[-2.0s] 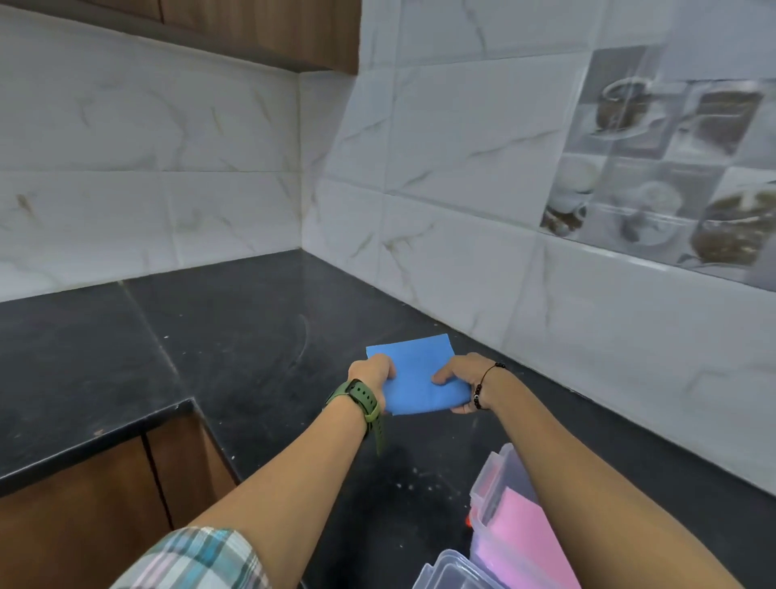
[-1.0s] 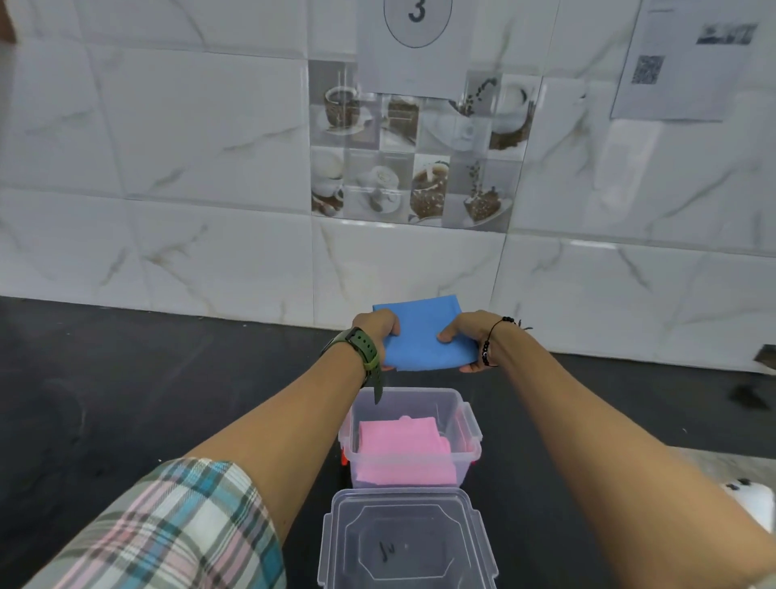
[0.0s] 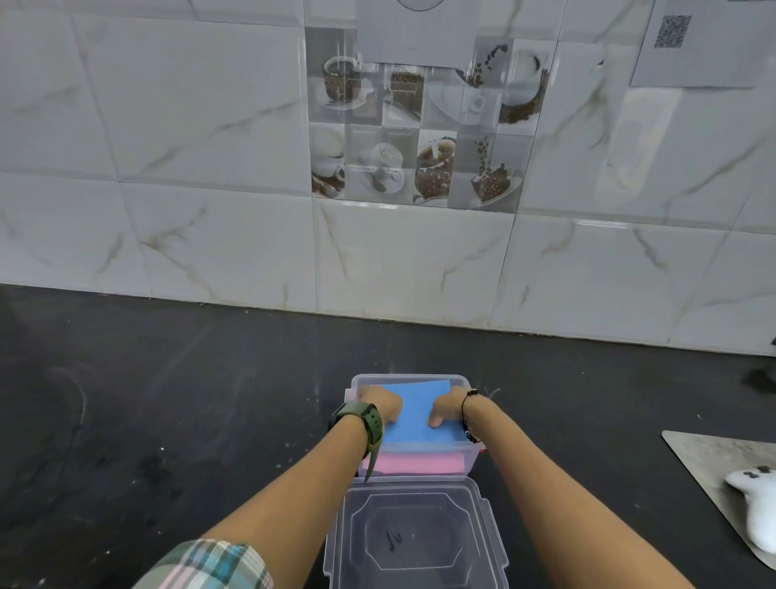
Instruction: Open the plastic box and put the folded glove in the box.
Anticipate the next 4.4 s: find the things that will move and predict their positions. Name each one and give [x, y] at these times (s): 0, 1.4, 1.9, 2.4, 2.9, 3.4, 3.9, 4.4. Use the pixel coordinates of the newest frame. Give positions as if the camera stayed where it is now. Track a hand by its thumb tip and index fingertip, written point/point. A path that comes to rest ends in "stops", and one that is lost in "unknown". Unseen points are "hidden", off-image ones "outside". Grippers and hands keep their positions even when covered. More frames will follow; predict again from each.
clear plastic box lid: [415, 538] [415, 538] [415, 538] [415, 538] [410, 534] [412, 532] [414, 540] [421, 491]
left hand: [385, 406]/[388, 414] [403, 393]/[392, 394] [419, 426]/[413, 408] [401, 487]/[401, 458] [340, 537]/[370, 510] [319, 552]/[345, 536] [316, 552]/[321, 559] [334, 498]/[344, 502]
right hand: [437, 421]/[446, 410] [439, 402]/[442, 383] [428, 421]/[435, 420] [444, 475]/[440, 448] [455, 538]/[448, 517] [512, 576]/[467, 530] [519, 583]/outside [497, 500]/[500, 484]

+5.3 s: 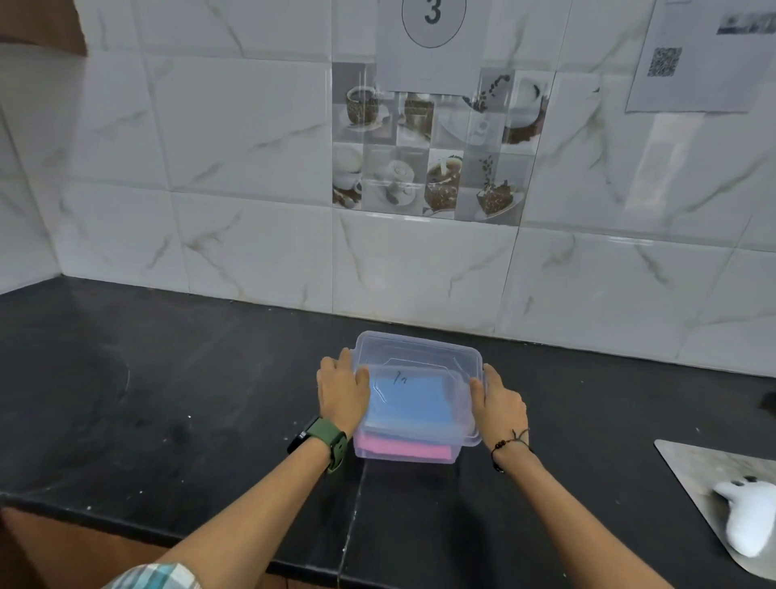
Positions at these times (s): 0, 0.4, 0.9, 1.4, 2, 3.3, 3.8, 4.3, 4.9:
clear plastic box lid: [418, 387] [409, 390] [411, 391] [409, 395] [409, 394] [409, 398] [408, 397] [407, 401] [409, 405]
left hand: [358, 365]/[349, 356] [352, 367]/[348, 382] [355, 362]/[349, 371] [355, 370]/[348, 377] [355, 376]/[349, 379] [351, 375]/[350, 379] [347, 380]/[345, 382] [348, 386]/[346, 390] [366, 361]/[366, 368]
right hand: [476, 376]/[483, 364] [466, 368]/[467, 380] [467, 377]/[462, 389] [464, 378]/[457, 390] [463, 377]/[459, 390] [466, 375]/[464, 384] [465, 379]/[460, 387] [465, 382]/[462, 388] [451, 364]/[451, 380]

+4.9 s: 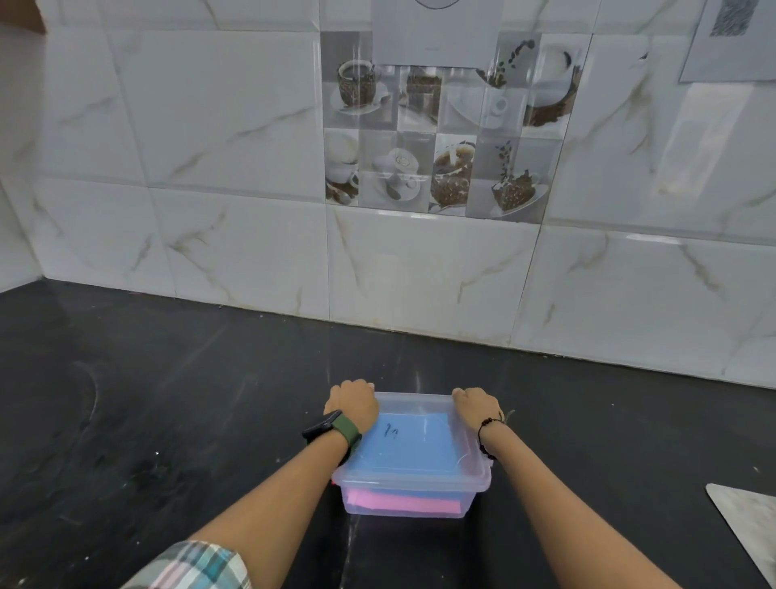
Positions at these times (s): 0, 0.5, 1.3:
left hand: [362, 388]/[362, 393] [351, 383]/[361, 399] [337, 409]/[341, 434]
right hand: [461, 391]/[461, 412] [458, 395]/[460, 405] [473, 426]/[475, 438]

